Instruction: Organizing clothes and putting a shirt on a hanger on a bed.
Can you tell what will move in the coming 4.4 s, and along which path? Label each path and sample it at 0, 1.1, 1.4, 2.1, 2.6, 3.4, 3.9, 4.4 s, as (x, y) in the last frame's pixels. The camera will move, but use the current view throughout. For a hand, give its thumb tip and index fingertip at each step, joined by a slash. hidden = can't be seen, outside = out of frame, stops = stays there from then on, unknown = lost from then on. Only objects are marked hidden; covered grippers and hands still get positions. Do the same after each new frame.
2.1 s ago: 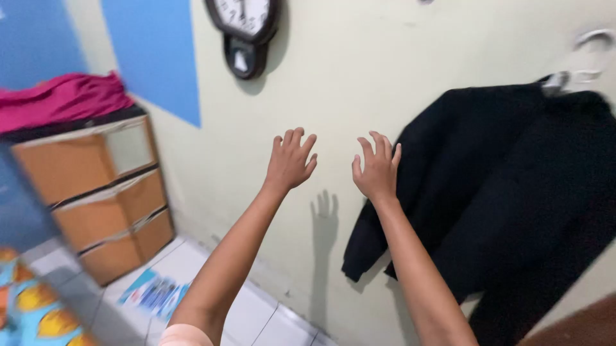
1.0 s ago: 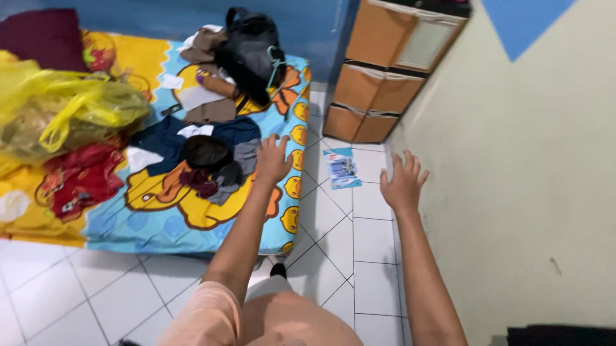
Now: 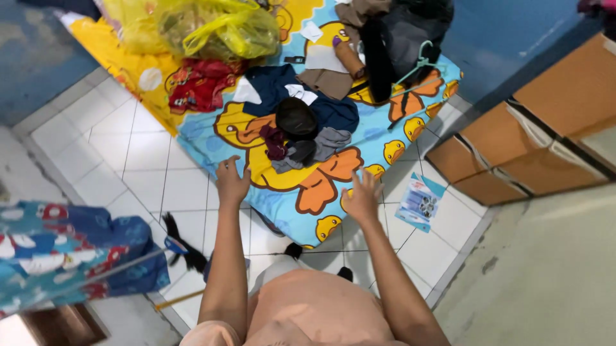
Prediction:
gray garment: (316, 150) (316, 150) (316, 150) (316, 150) (326, 136) (368, 119) (338, 109) (343, 112)
round black cap: (296, 118) (296, 118) (296, 118) (296, 118) (296, 118) (280, 124) (267, 137) (267, 137)
left hand: (249, 170)/(237, 156) (299, 183)/(289, 173) (300, 185)/(289, 174) (299, 181)/(289, 170) (319, 142)/(311, 126) (292, 109)/(289, 108) (342, 101)/(330, 87) (316, 128)/(308, 128)
right hand: (344, 189)/(353, 171) (366, 189)/(376, 171) (398, 196)/(410, 180) (378, 187)/(383, 170) (340, 151)/(334, 130) (392, 91)/(393, 96) (344, 90)/(347, 93) (370, 58)/(371, 62)

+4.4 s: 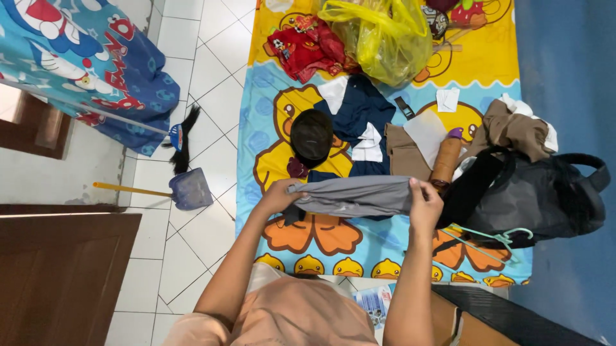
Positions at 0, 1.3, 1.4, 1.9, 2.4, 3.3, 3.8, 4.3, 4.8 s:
gray garment: (352, 196) (280, 174) (282, 175) (253, 182) stops
navy blue garment with white parts: (360, 130) (352, 143) (353, 142) (342, 183) (328, 195) (295, 236) (289, 227) (284, 212) (282, 215)
left hand: (307, 196)/(302, 188) (291, 193)/(292, 178) (294, 192)/(294, 178) (323, 201)/(331, 196) (318, 237)/(316, 232) (250, 247)/(250, 238) (265, 248)/(263, 235) (281, 215)/(265, 210) (273, 224)/(271, 218)
right hand: (413, 180)/(411, 183) (358, 199)/(359, 192) (362, 197)/(364, 191) (362, 238)/(361, 235) (338, 265)/(328, 258) (289, 277)/(294, 264) (338, 283)/(346, 276) (346, 273)/(351, 263) (358, 256)/(362, 249)

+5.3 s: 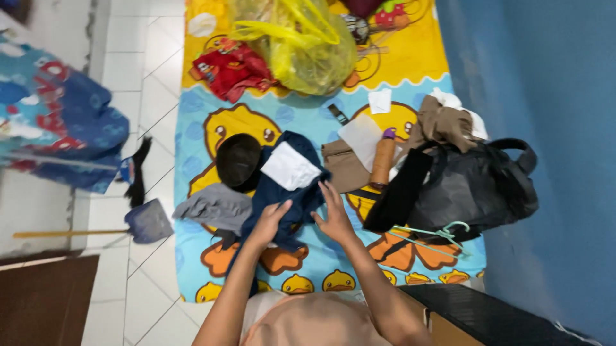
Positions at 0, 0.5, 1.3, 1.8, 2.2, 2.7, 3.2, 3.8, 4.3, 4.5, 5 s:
navy blue garment with white parts: (286, 195) (292, 196) (271, 224) (245, 250) (259, 257) (260, 265) (237, 274) (247, 276) (263, 260) (245, 270) (236, 267)
left hand: (286, 200)/(290, 211) (254, 198)/(258, 189) (249, 216)/(259, 211) (219, 258)/(232, 243) (223, 263)/(225, 255) (235, 290)/(247, 269) (212, 271)/(232, 261) (208, 270)/(197, 258) (243, 256)/(252, 246) (228, 249)/(248, 244) (203, 255)/(222, 248)
right hand: (313, 213)/(320, 184) (326, 200)/(328, 195) (307, 222)/(310, 221) (266, 254)/(260, 244) (277, 236)/(277, 239) (261, 240)/(266, 247) (243, 281)/(241, 262) (268, 239)/(268, 238) (264, 239)/(272, 238) (253, 260)/(262, 258) (242, 279)/(241, 268)

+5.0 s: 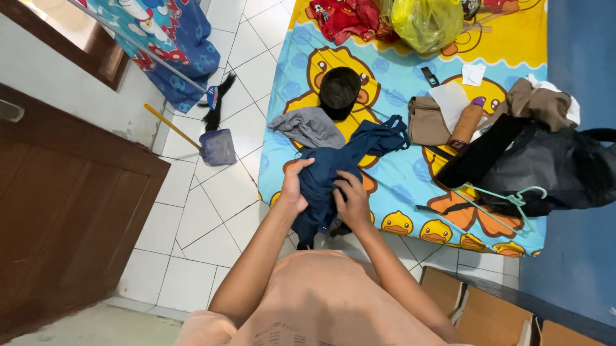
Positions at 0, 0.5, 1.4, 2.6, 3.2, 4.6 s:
navy blue garment with white parts: (333, 178) (333, 178) (369, 172) (357, 181) (360, 179) (354, 184)
left hand: (310, 160)/(323, 161) (308, 150)/(291, 142) (359, 177)/(360, 166) (318, 166)/(306, 169) (358, 186)/(357, 174) (329, 188)/(332, 185)
right hand: (334, 191)/(338, 179) (369, 150)/(364, 155) (390, 142)/(402, 134) (382, 152)/(385, 154) (381, 144)/(379, 148) (362, 155)/(361, 149)

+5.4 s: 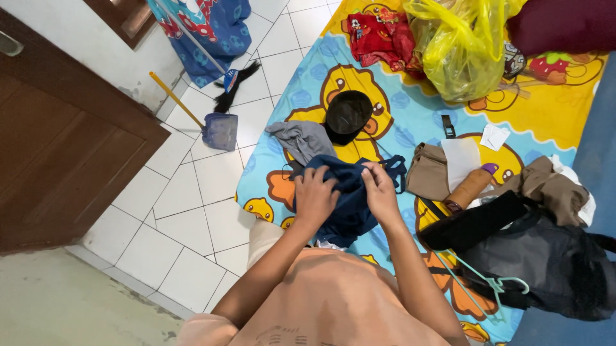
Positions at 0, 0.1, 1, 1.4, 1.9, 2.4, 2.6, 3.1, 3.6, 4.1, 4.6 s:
navy blue garment with white parts: (345, 197) (344, 197) (335, 199) (344, 192) (338, 199) (343, 205) (342, 203) (337, 206) (344, 204) (352, 196) (365, 191)
left hand: (340, 194)/(336, 182) (331, 188)/(329, 183) (331, 168)/(330, 164) (310, 187)/(316, 175) (369, 194)/(356, 182) (340, 193)/(338, 187) (326, 190)/(320, 190) (317, 191)/(326, 185) (315, 176)/(324, 178) (323, 168)/(336, 168) (332, 162)/(348, 167)
right hand: (363, 171)/(359, 170) (366, 171)/(363, 170) (338, 182)/(345, 178) (387, 162)/(394, 165) (378, 164)/(378, 173) (410, 155)/(404, 171) (390, 159)/(386, 166) (347, 196)/(352, 168) (368, 194)/(359, 182) (379, 200)/(371, 185) (357, 189)/(361, 180)

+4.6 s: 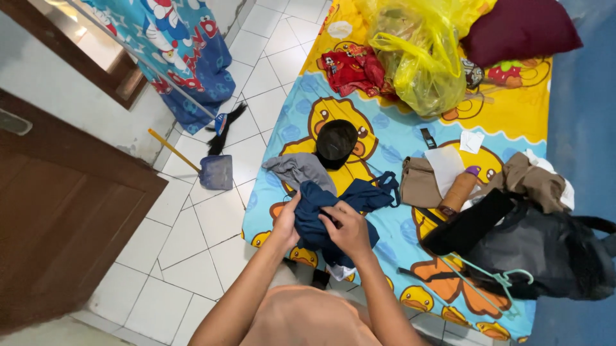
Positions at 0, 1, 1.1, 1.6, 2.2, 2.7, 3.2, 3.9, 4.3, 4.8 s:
navy blue garment with white parts: (332, 216) (323, 218) (323, 218) (326, 216) (330, 219) (327, 219) (324, 219) (320, 229) (317, 225) (325, 217)
left hand: (298, 192)/(316, 193) (289, 189)/(291, 177) (304, 190)/(303, 184) (311, 211)/(306, 206) (328, 217)/(327, 212) (311, 203)/(321, 202) (308, 200)/(320, 203) (301, 219)/(292, 210) (299, 211)/(301, 197) (305, 213)/(311, 206)
right hand: (322, 217)/(324, 208) (370, 204)/(365, 210) (361, 204)/(355, 217) (361, 202)/(360, 207) (347, 205)/(344, 202) (334, 226)/(340, 211) (318, 217)/(327, 211) (355, 211)/(352, 215) (316, 217)/(317, 219) (335, 212)/(329, 209)

